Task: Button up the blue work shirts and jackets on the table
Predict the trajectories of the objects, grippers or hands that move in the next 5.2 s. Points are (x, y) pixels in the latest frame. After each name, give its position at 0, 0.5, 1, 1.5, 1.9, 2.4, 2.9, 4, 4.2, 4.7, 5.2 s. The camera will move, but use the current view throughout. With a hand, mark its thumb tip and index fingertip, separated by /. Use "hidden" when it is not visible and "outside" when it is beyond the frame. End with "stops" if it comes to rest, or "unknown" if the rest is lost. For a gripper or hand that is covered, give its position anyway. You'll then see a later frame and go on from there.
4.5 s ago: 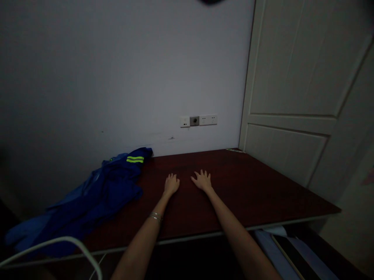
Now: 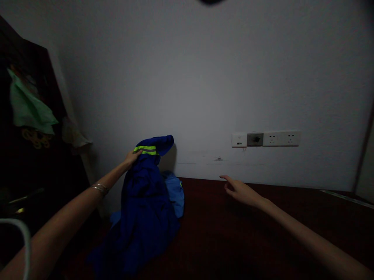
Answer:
dark blue work jacket with reflective stripes: (145, 206) (151, 180) (190, 162) (225, 182) (224, 180) (217, 186) (215, 195) (224, 195) (226, 198) (225, 190) (221, 191)
left hand: (144, 151)/(143, 151) (148, 121)/(149, 120) (176, 103)/(179, 102) unknown
right hand: (227, 189)/(220, 177) (223, 164)/(217, 153) (223, 118)/(226, 113) (227, 114)/(222, 116) (231, 121)/(231, 116) (258, 124)/(254, 115) (260, 131)/(249, 120) (261, 128)/(251, 122) (263, 128)/(254, 124) (256, 124)/(262, 124) (257, 115)/(258, 112)

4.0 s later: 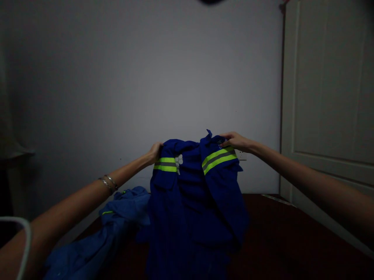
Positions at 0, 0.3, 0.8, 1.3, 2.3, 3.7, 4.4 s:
dark blue work jacket with reflective stripes: (195, 206) (196, 208) (196, 201) (193, 204) (192, 204) (194, 195) (186, 186)
left hand: (167, 145)/(172, 145) (174, 150)/(175, 152) (165, 135)/(167, 136) (165, 138)/(166, 135) (164, 135)/(160, 131) (164, 136)/(155, 136) (164, 128)/(158, 128)
right hand: (221, 148)/(215, 143) (222, 148)/(216, 144) (218, 144)/(222, 145) (219, 138)/(219, 135) (221, 136)/(228, 132) (219, 137)/(223, 134) (213, 125)/(216, 126)

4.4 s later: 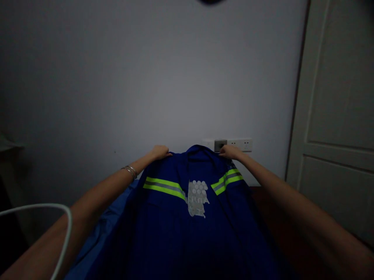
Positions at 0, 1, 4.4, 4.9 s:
dark blue work jacket with reflective stripes: (196, 226) (192, 211) (122, 221) (122, 221)
light blue short-sleeved work shirt: (102, 229) (102, 229) hidden (95, 199)
left hand: (173, 155)/(166, 155) (175, 172)/(174, 171) unknown
right hand: (220, 156)/(221, 156) (203, 168)/(204, 166) (185, 212)/(180, 216) (187, 208)/(181, 211)

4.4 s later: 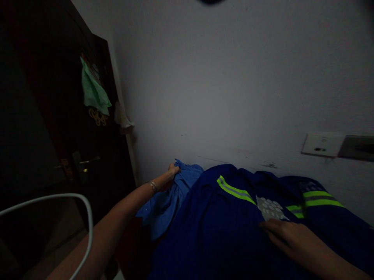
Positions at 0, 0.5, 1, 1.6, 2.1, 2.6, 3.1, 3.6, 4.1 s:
light blue short-sleeved work shirt: hidden (171, 174) (174, 145) (213, 137) (254, 177) (363, 246) outside outside (368, 265)
right hand: (268, 232)/(257, 230) (278, 232)/(265, 229) (273, 208)/(260, 198) (298, 132)/(278, 143) (346, 148)/(336, 135) outside outside outside outside

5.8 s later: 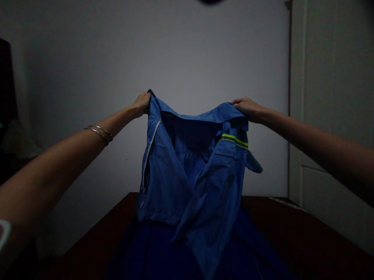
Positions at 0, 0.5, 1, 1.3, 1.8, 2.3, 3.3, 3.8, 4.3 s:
light blue short-sleeved work shirt: (196, 171) (198, 182) (210, 197) (223, 199) (225, 196) (210, 179) (206, 170) (204, 169) (202, 173)
left hand: (153, 93)/(154, 97) (154, 92)/(151, 100) (164, 132)/(170, 130) (183, 174)/(198, 172) (208, 177)/(211, 175) (165, 120)/(167, 121) (161, 100)/(153, 102) unknown
right hand: (227, 110)/(228, 109) (230, 96)/(234, 100) (227, 84)/(231, 85) (219, 86)/(222, 87) (219, 84)/(222, 83) (243, 91)/(251, 92) unknown

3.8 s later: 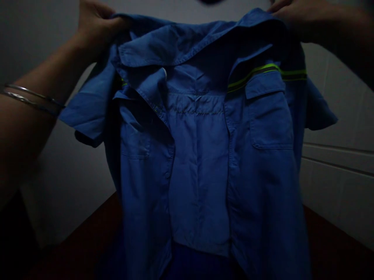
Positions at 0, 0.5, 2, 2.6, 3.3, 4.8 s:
light blue short-sleeved work shirt: (199, 148) (197, 152) (189, 155) (192, 162) (188, 167) hidden
right hand: (267, 9)/(267, 18) (244, 47)/(243, 56) (206, 114)/(208, 115) (211, 111)/(212, 111) (213, 105)/(209, 108) (204, 142)/(203, 143)

